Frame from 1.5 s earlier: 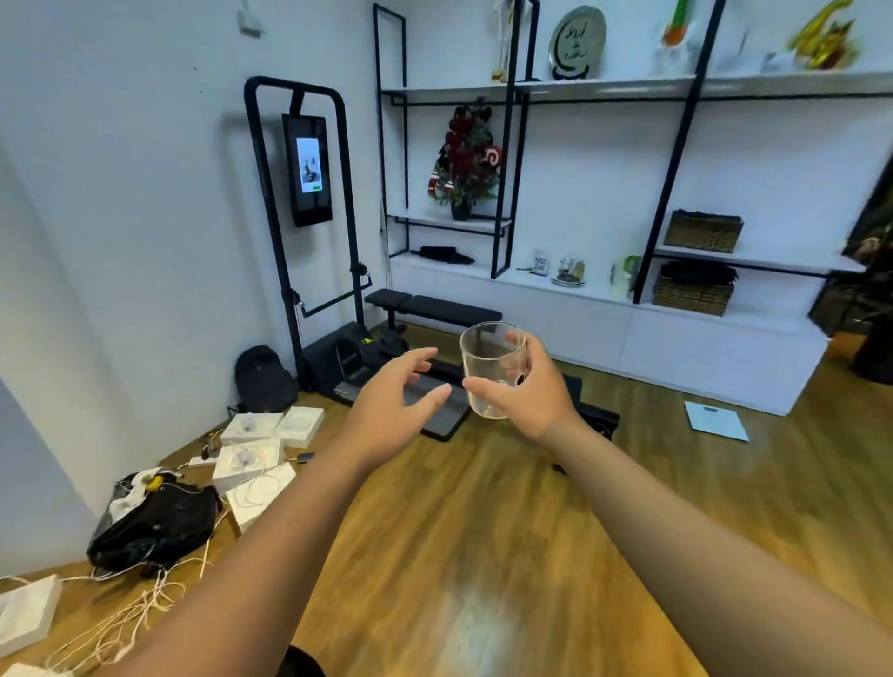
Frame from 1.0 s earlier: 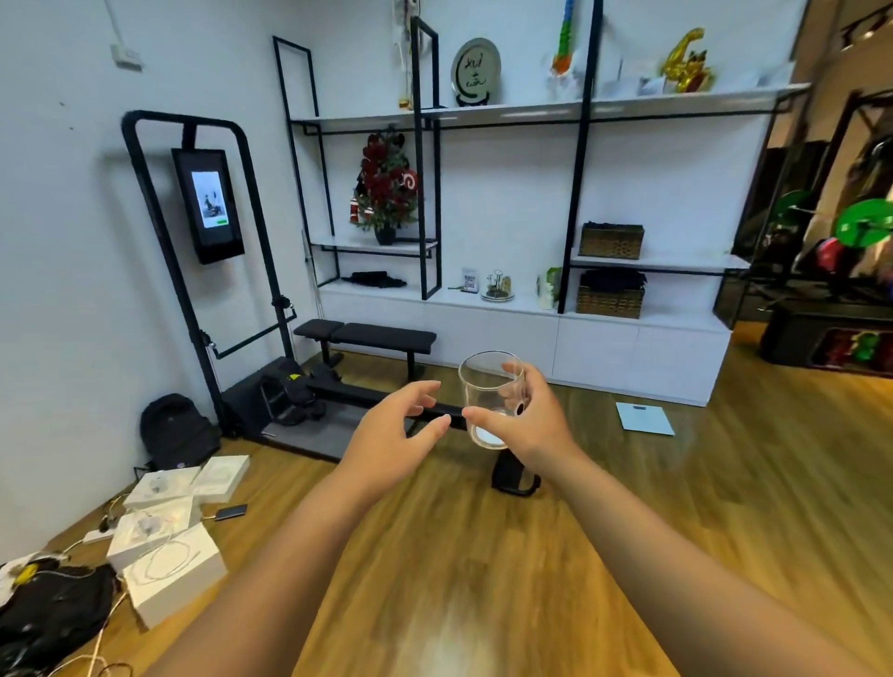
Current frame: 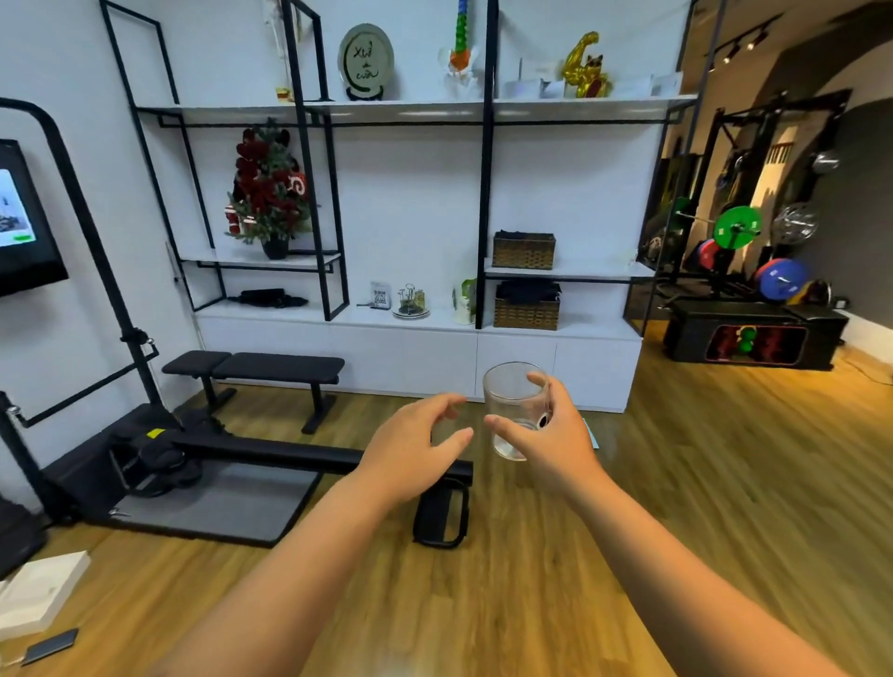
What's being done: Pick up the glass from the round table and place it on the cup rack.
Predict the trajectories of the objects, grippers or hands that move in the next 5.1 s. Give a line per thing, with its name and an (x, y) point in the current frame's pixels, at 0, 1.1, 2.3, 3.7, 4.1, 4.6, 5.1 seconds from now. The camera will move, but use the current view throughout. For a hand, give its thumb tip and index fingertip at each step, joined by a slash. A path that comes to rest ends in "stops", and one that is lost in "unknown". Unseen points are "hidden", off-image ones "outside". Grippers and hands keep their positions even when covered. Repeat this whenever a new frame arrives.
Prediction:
clear glass with cartoon face print: (516, 410) (607, 309) (571, 229) (540, 201) (507, 216) (476, 223) (446, 229)
left hand: (470, 427)/(467, 393) (621, 307)/(586, 274) (583, 221)/(569, 203) (524, 193)/(521, 192) (490, 211)/(488, 211) (460, 219)/(457, 219) (427, 227)/(425, 227)
right hand: (487, 416)/(526, 372) (593, 318)/(611, 294) (572, 229)/(573, 226) (546, 201)/(541, 201) (514, 213)/(506, 219) (483, 220)/(474, 227) (450, 227)/(448, 232)

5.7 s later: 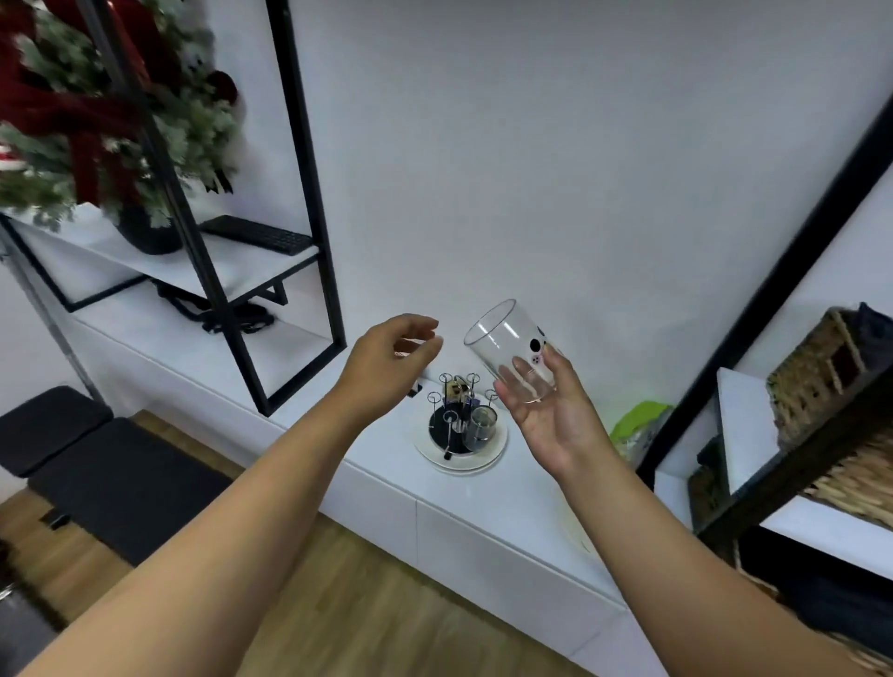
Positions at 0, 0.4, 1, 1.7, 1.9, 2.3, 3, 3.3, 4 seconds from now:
clear glass with cartoon face print: (513, 352) (483, 357) (465, 395) (455, 417) (454, 421) (454, 432) (451, 438) (474, 435) (474, 435)
left hand: (436, 338)/(438, 326) (432, 336)/(432, 326) (430, 384)/(434, 365) (432, 395)/(440, 392) (435, 399)/(442, 396) (438, 412)/(442, 408) (436, 418)/(440, 416) (430, 412)/(433, 409) (436, 401)/(442, 389)
right hand: (534, 349)/(531, 351) (488, 350)/(500, 338) (452, 390)/(480, 350) (440, 417)/(458, 371) (439, 420)/(458, 376) (439, 426)/(457, 386) (438, 433)/(451, 393) (435, 438)/(451, 397) (448, 407)/(478, 385)

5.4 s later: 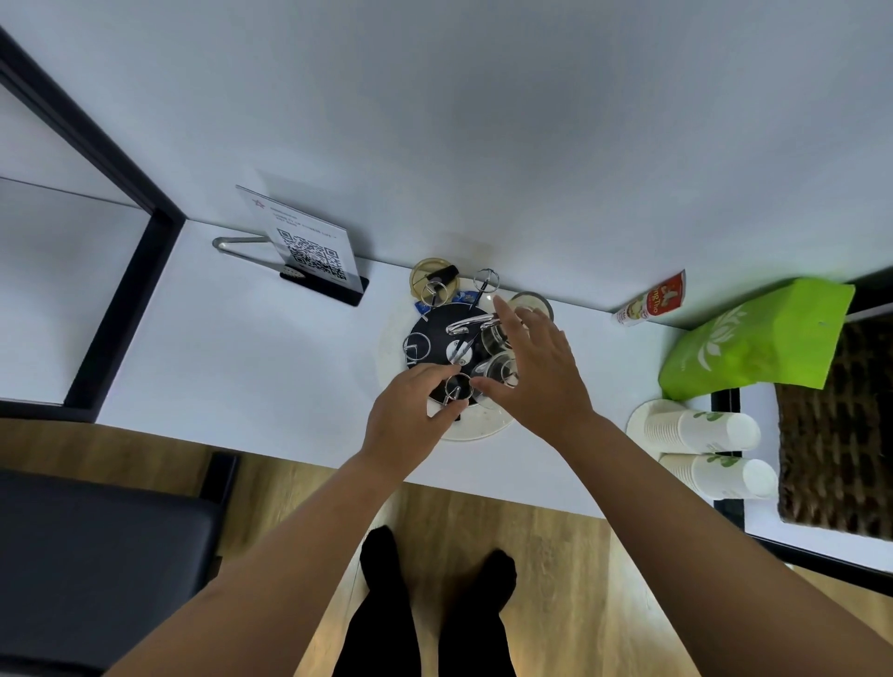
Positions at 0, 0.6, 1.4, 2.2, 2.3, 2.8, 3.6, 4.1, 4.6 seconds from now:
black wire cup rack: (458, 352) (481, 397) (481, 397) (481, 397) hidden hidden hidden hidden hidden
left hand: (462, 400)/(454, 365) (450, 377)/(437, 320) (801, 580)/(849, 416) unknown
right hand: (473, 378)/(502, 298) (500, 381)/(545, 292) (803, 582)/outside unknown

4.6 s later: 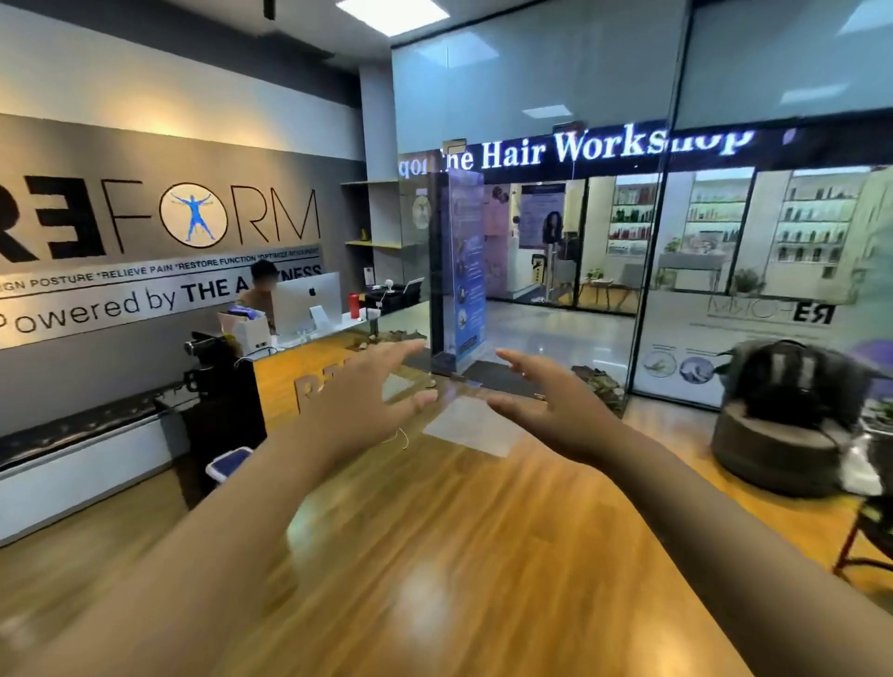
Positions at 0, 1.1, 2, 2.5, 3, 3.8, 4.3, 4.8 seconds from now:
left hand: (442, 387)/(434, 334) (661, 277)/(659, 254) (754, 290)/(762, 273) (830, 297)/(839, 281) (886, 304)/outside outside outside outside
right hand: (494, 391)/(503, 342) (691, 280)/(704, 260) (779, 291)/(802, 280) (869, 301)/(892, 289) outside outside outside outside

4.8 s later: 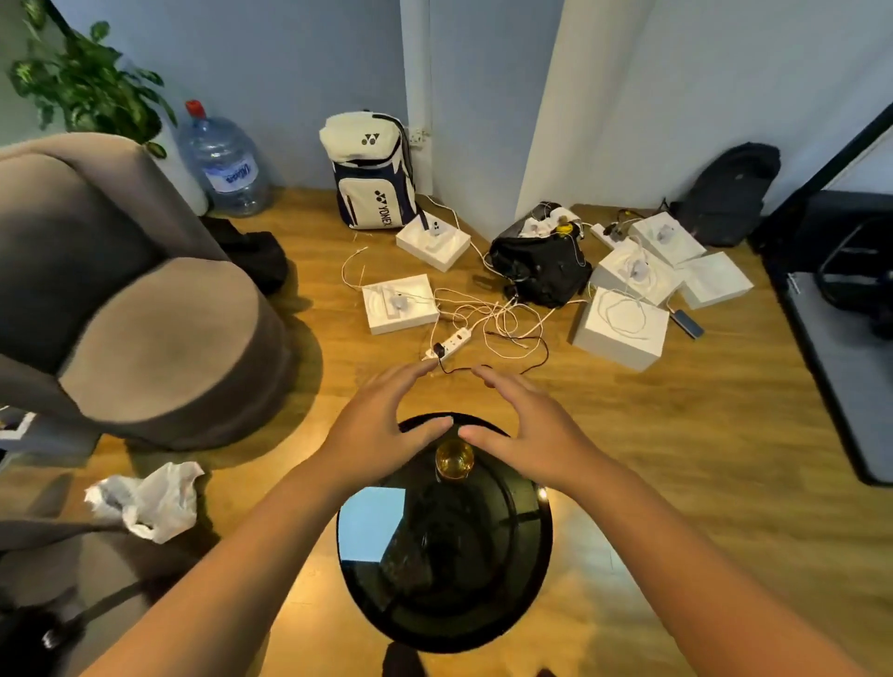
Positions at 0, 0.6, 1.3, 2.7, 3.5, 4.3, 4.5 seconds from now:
amber glass with brown sleeve: (455, 458) (455, 458) (455, 458) (620, 392) outside hidden hidden
left hand: (451, 417)/(437, 355) (461, 448)/(443, 400) (477, 478)/(459, 429) (660, 432)/(652, 351) unknown
right hand: (459, 427)/(471, 359) (459, 460)/(472, 406) (459, 478)/(474, 426) (600, 433)/(633, 375) unknown

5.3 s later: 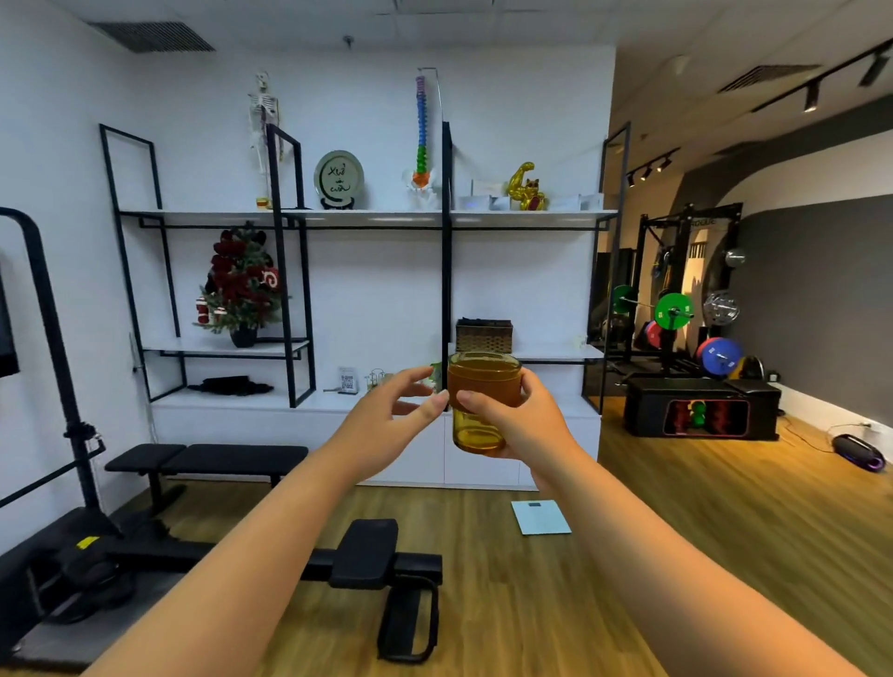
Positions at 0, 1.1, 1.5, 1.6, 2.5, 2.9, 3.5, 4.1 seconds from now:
amber glass with brown sleeve: (484, 401) (509, 316) (538, 298) (540, 297) (504, 301) (497, 295) (455, 299) (410, 293)
left hand: (443, 391)/(435, 362) (489, 307)/(497, 299) (516, 296)/(520, 289) (518, 295)/(521, 289) (486, 304)/(486, 297) (482, 305)/(477, 293) (452, 309)/(441, 295) (413, 303)/(401, 287)
right hand: (460, 394)/(488, 370) (499, 310)/(514, 302) (529, 293)/(539, 287) (532, 293)/(540, 287) (498, 299)/(505, 295) (492, 294)/(495, 290) (450, 299)/(451, 295) (405, 295)/(407, 291)

